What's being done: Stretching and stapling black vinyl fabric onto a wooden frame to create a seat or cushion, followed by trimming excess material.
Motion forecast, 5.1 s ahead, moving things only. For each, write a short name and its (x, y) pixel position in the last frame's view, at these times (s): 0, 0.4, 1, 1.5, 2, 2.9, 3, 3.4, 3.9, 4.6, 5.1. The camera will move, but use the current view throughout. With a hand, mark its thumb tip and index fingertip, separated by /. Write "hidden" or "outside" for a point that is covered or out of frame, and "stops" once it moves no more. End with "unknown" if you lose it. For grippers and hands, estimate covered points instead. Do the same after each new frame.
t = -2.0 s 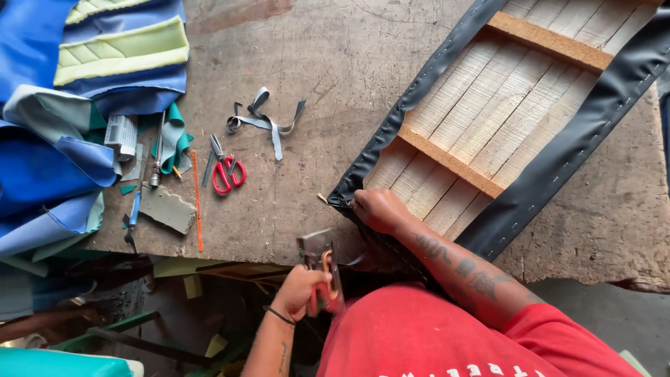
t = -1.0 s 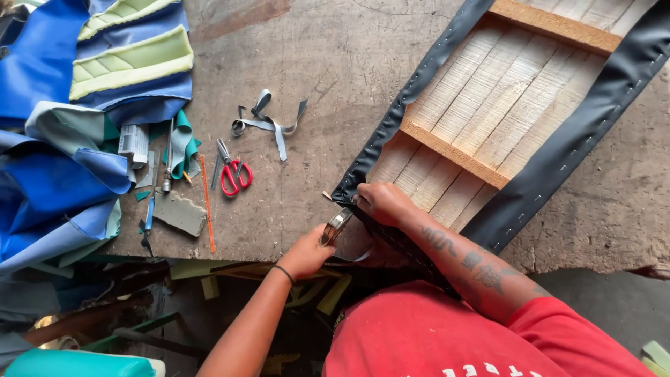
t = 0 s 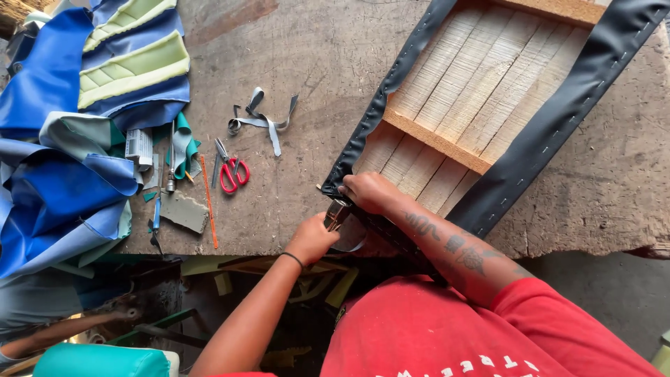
wooden seat frame covered in black vinyl: (484, 96) (480, 100) (479, 97) (490, 85) (476, 91) (443, 103) (427, 93) (366, 70) (386, 82) (477, 56) (487, 60)
metal staple gun: (335, 217) (340, 223) (339, 235) (343, 225) (310, 231) (263, 215) stops
left hand: (337, 236)/(335, 231) (344, 239)/(340, 237) (348, 254)/(339, 249) (352, 241)/(347, 241) (317, 239)/(314, 242) (330, 191)/(333, 145) (319, 172)/(328, 128) (297, 90)/(291, 56) (292, 101)/(302, 77) (331, 106)/(336, 81) (341, 137)/(344, 115)
right hand: (338, 188)/(348, 190) (336, 187)/(347, 190) (336, 187)/(347, 190) (336, 188)/(345, 190) (337, 187)/(354, 191) (493, 284)/(494, 247) (494, 296)/(502, 248) (439, 237)/(506, 202) (471, 213)/(528, 207) (572, 208)/(595, 179) (555, 224)/(566, 201)

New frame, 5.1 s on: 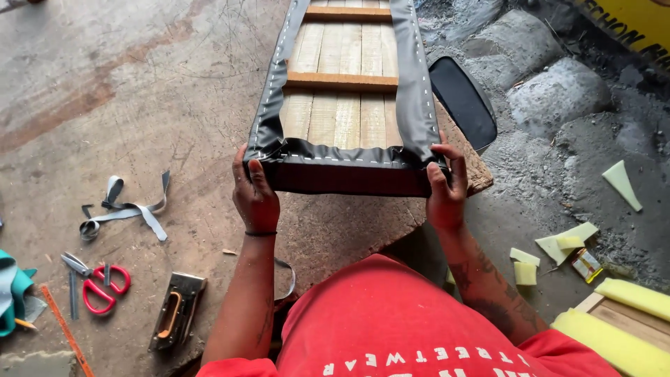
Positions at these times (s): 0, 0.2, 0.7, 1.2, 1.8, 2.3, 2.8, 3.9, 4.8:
wooden seat frame covered in black vinyl: (345, 68) (341, 77) (348, 95) (378, 102) (377, 89) (381, 109) (376, 108) (375, 113) (343, 127)
left hand: (251, 163)/(245, 147) (252, 184)/(250, 166) (319, 254)/(315, 254) (247, 144)/(245, 137) (313, 238)/(316, 221) (305, 211)/(317, 187) (313, 207)/(315, 202) (329, 184)/(328, 183) (268, 200)/(267, 196)
right hand: (434, 164)/(432, 147) (449, 180)/(424, 162) (447, 229)/(465, 221) (404, 193)/(410, 170) (276, 178)/(289, 135) (348, 236)/(357, 224) (323, 219)/(329, 218) (322, 206)/(343, 200) (291, 201)/(313, 211)

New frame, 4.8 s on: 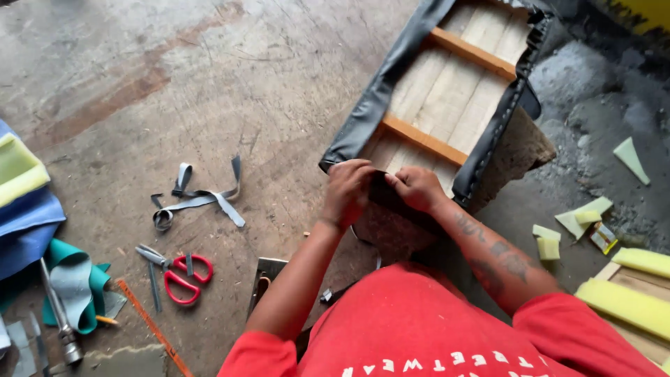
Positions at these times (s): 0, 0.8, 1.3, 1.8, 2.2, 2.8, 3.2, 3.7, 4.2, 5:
wooden seat frame covered in black vinyl: (448, 103) (459, 94) (456, 96) (451, 97) (453, 98) (449, 98) (449, 100) (446, 101) (444, 102) (456, 101)
metal staple gun: (264, 288) (273, 281) (390, 206) (394, 202) (400, 216) (396, 211) (416, 217) (422, 218) (428, 223) (371, 262)
left hand: (366, 180)/(369, 176) (283, 284)/(272, 293) (381, 229)/(368, 229) (391, 230)/(377, 227) (395, 238)/(383, 237) (388, 231)/(381, 233) (410, 238)/(394, 236) (415, 241)/(402, 237) (420, 249)/(409, 243) (368, 280)/(360, 284)
right hand: (383, 182)/(401, 191) (382, 180)/(393, 192) (383, 182)/(391, 194) (383, 182)/(386, 192) (388, 180)/(389, 191) (384, 182)/(384, 191) (386, 181)/(386, 191) (382, 183)/(383, 191) (376, 182)/(383, 193) (379, 185)/(393, 190)

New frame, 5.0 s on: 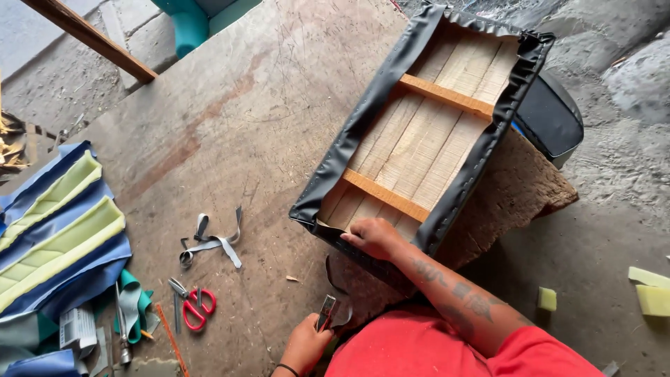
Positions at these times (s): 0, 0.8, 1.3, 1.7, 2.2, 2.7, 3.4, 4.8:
wooden seat frame covered in black vinyl: (424, 147) (404, 141) (409, 142) (418, 145) (421, 144) (422, 147) (421, 145) (432, 143)
metal staple gun: (326, 314) (299, 286) (287, 245) (292, 235) (300, 240) (306, 250) (305, 249) (242, 321)
left hand: (331, 330)/(323, 333) (300, 299)/(294, 301) (288, 264)/(287, 261) (291, 253)/(291, 252) (298, 257)/(298, 257) (304, 268)/(305, 263) (306, 262)/(301, 264) (286, 300)/(283, 291)
right hand: (342, 236)/(360, 240) (302, 226)/(320, 224) (313, 211)/(326, 223) (311, 213)/(320, 221) (309, 214)/(320, 220) (310, 214)/(321, 221) (310, 212)/(320, 219) (504, 142)/(501, 135)

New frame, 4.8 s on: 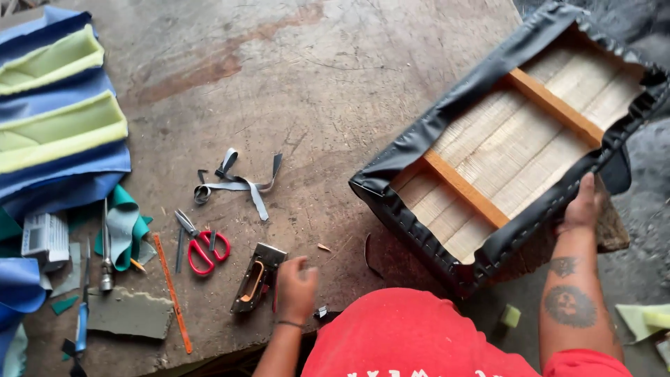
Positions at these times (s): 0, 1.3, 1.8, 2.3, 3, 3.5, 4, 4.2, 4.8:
wooden seat frame covered in black vinyl: (511, 152) (494, 166) (483, 161) (483, 160) (440, 179) (439, 174) (466, 190) (434, 213) (432, 206)
left hand: (315, 269)/(311, 259) (357, 186)/(361, 183) (358, 192)/(357, 186) (351, 181)/(360, 181) (235, 212)/(218, 209) (288, 224)/(283, 204) (272, 172)/(273, 156) (294, 175)/(281, 173) (450, 177)/(433, 155)
right hand: (598, 177)/(588, 167) (561, 182)/(554, 194) (554, 185)/(548, 199) (547, 185)/(540, 185) (493, 244)/(474, 245) (654, 202)/(629, 194) outside (588, 124)/(578, 130) (456, 160)/(449, 144)

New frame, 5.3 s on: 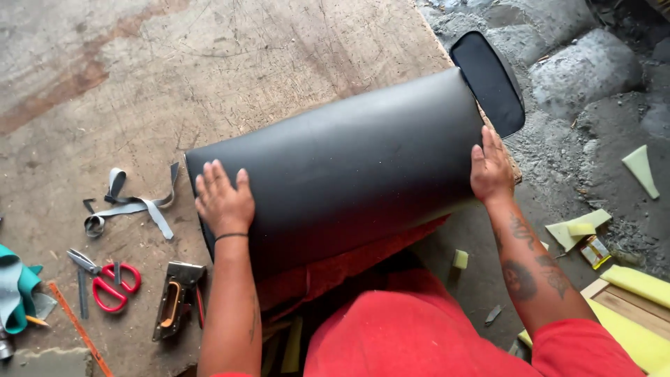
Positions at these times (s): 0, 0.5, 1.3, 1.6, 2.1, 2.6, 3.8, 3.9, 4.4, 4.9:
wooden seat frame covered in black vinyl: (340, 168) (348, 173) (348, 172) (348, 172) (348, 172) (348, 172) (349, 182) (350, 183) (340, 135) (333, 153)
left hand: (244, 171)/(216, 164) (266, 263)/(237, 254) (343, 329)/(324, 319) (350, 234)/(323, 215) (363, 140)/(333, 117) (355, 149)/(333, 123) (197, 198)/(199, 208) (173, 199)/(186, 195) (90, 196)/(128, 171) (149, 158)/(171, 164)
right hand: (474, 148)/(483, 127) (475, 204)/(492, 176) (497, 332)/(493, 319) (440, 211)/(444, 178) (385, 133)/(385, 105) (392, 135)/(389, 108) (496, 109)/(472, 123) (526, 102)/(497, 110) (563, 9)/(525, 3) (432, 45)/(443, 50)

